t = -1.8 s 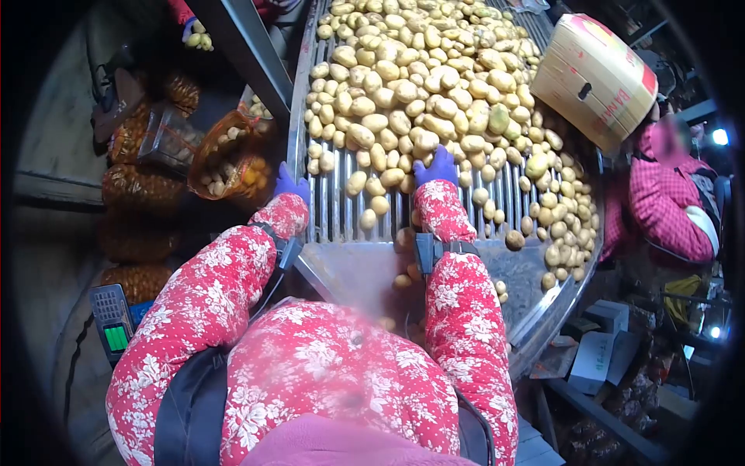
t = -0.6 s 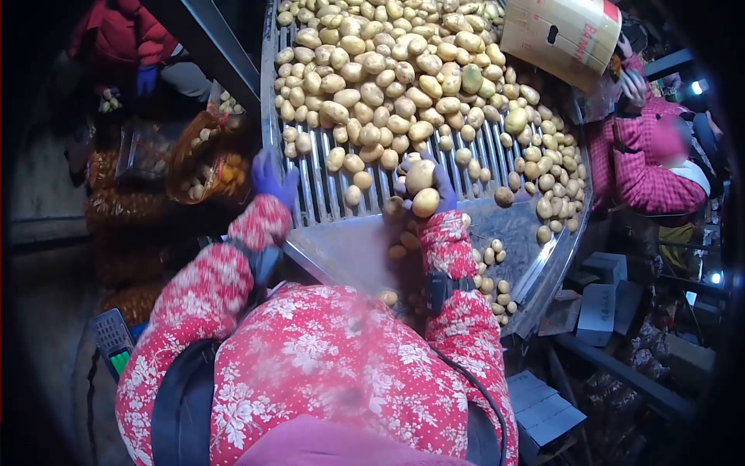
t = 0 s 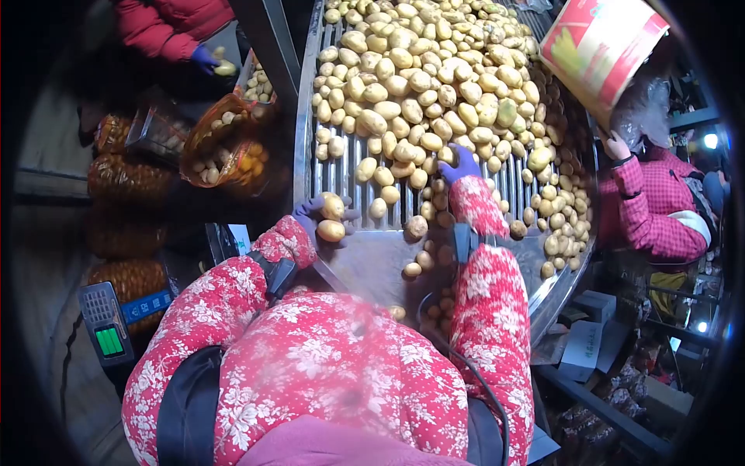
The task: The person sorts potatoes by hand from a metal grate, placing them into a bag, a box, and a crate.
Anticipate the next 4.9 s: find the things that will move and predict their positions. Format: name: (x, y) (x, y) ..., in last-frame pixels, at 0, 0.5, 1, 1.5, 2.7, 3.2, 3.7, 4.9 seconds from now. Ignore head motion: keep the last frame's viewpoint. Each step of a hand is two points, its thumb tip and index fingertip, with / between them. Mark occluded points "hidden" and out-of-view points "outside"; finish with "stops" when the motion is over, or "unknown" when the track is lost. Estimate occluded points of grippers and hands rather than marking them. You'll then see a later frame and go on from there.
handful of yellow potatoes: (332, 218) (340, 217) (323, 202) (327, 203) (216, 174) hidden hidden hidden
left hand: (319, 196)/(346, 200) (327, 196)/(346, 197) (334, 196)/(343, 191) (319, 195)/(330, 185) (230, 156)/(228, 149) (203, 124)/(201, 118) (243, 188)/(260, 181) (344, 225)/(347, 199)
right hand: (438, 165)/(450, 142) (357, 204)/(368, 188) (403, 125)/(404, 96) (356, 162)/(370, 136) (359, 150)/(365, 135) (356, 148)/(358, 129) (353, 143)/(361, 127) (374, 103)/(384, 77)

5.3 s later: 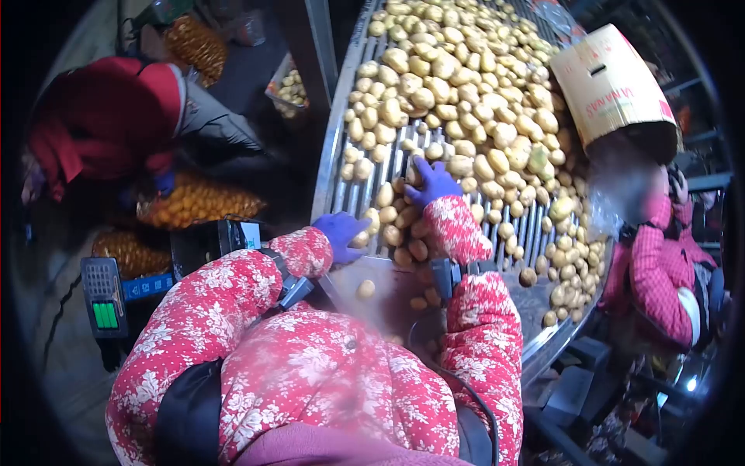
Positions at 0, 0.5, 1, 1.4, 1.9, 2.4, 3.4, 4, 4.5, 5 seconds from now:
large oblong potato: hidden (524, 152) (523, 152) (525, 176) (490, 215) (515, 198) (465, 164) stops
green-patched potato: (537, 160) (537, 160) (537, 160) (537, 160) (537, 160) (537, 160) (543, 166) (513, 180) (486, 164) (455, 147)
right hand: (407, 188)/(418, 157) (483, 165)/(505, 150) (509, 155)/(532, 151) (540, 182)/(515, 172) (506, 223)/(492, 202) (530, 194)/(516, 183) (547, 171)/(560, 164) (512, 188)/(522, 178) (527, 149)/(541, 138) (488, 161)/(492, 148)

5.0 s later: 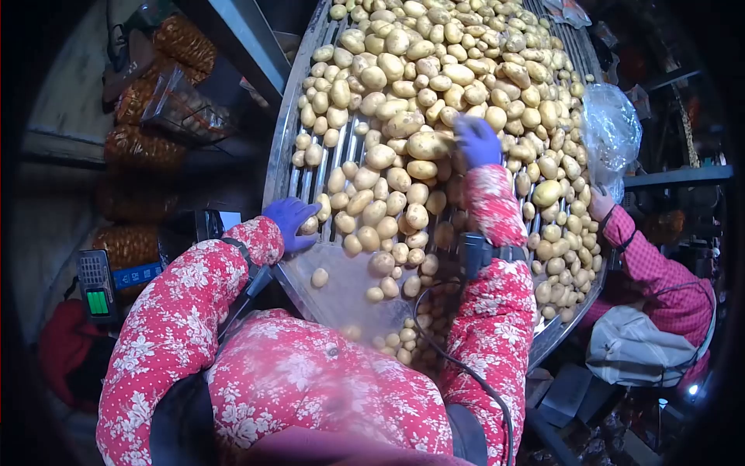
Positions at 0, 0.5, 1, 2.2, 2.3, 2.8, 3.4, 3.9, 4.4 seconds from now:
green-patched potato: (412, 125) (373, 111) (347, 134) stops
smooth yellow-green potato: (546, 193) (546, 193) (550, 186) (457, 105) stops
small dark brown potato: (507, 268) (507, 268) (507, 268) (507, 268) (507, 268) (507, 268) (507, 268) (504, 269) (554, 281)
left hand: (312, 240)/(318, 207) (315, 239)/(319, 208) (316, 239)/(320, 207) (311, 232)/(315, 201) stops
right hand: (446, 138)/(452, 123) (380, 149)/(384, 117) (534, 184)/(565, 179) (477, 170)/(484, 154) (422, 205)/(433, 185) (412, 238)/(412, 231) (442, 303)/(435, 291) (494, 271)/(515, 255) (547, 271)/(557, 260)

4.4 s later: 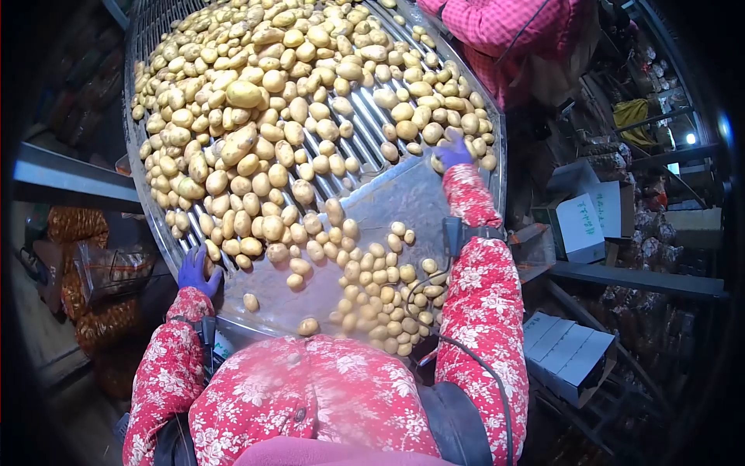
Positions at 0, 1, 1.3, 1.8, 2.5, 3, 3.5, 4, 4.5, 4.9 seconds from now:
small yellow potato: hidden (336, 193) (353, 192) (324, 258) hidden hidden hidden hidden hidden hidden
left hand: (218, 272)/(203, 245) (218, 273)/(202, 246) (217, 273)/(202, 245) (244, 266)/(256, 252) (224, 298)/(223, 280) (222, 296)/(222, 277) (224, 296)/(223, 276) (225, 293)/(223, 273) stops
right hand: (430, 143)/(434, 128) (332, 198)/(330, 184) (351, 200)/(349, 187) (317, 269)/(324, 244) (469, 140)/(489, 138) (385, 147)/(398, 128) (437, 110)/(446, 105) (455, 87)/(462, 85) (334, 105)/(334, 91) (430, 48)/(442, 48)

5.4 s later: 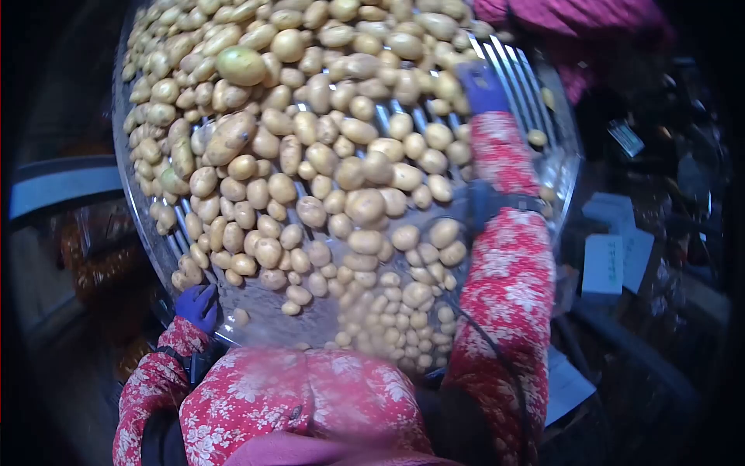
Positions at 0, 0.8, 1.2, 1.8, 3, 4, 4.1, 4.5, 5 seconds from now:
small round potato: hidden hidden hidden hidden hidden (367, 311) (340, 306) (249, 339) (226, 302)
left hand: (214, 307)/(213, 287) (213, 308)/(214, 288) (212, 308)/(212, 289) (212, 308)/(210, 290) (208, 310)/(207, 292) (222, 296)/(225, 277) (240, 329)/(247, 300) (246, 343)/(261, 320) (234, 305)/(227, 295)
right hand: (457, 73)/(463, 65) (490, 141)/(510, 126) (535, 194)/(546, 178) (468, 188)/(472, 170) (389, 157)/(392, 144) (387, 302)/(355, 287) (338, 302)/(321, 287) (331, 341)/(329, 330) (400, 281)/(414, 265)

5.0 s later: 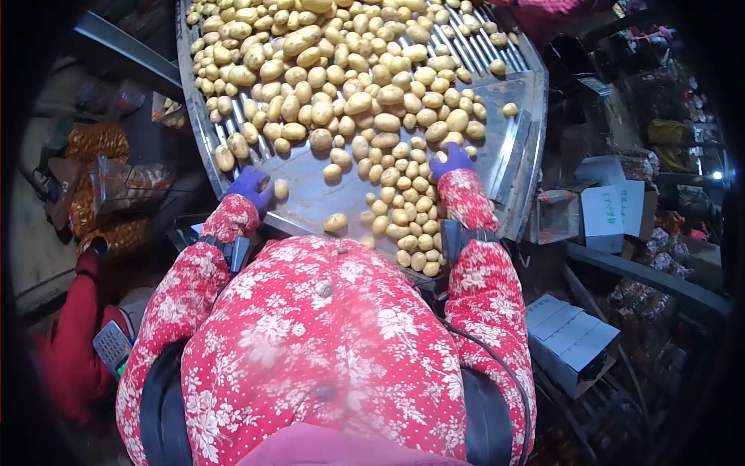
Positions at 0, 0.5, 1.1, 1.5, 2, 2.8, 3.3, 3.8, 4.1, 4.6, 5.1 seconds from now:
right hand: (436, 159)/(446, 146) (441, 150)/(450, 131) (394, 114)/(394, 88) (360, 107)/(364, 77) (407, 97)/(405, 70) (384, 138)/(390, 118) (360, 106)/(352, 84) (314, 92)/(322, 66) (319, 112)/(321, 80) (278, 118)/(286, 97) (274, 117)/(272, 98)

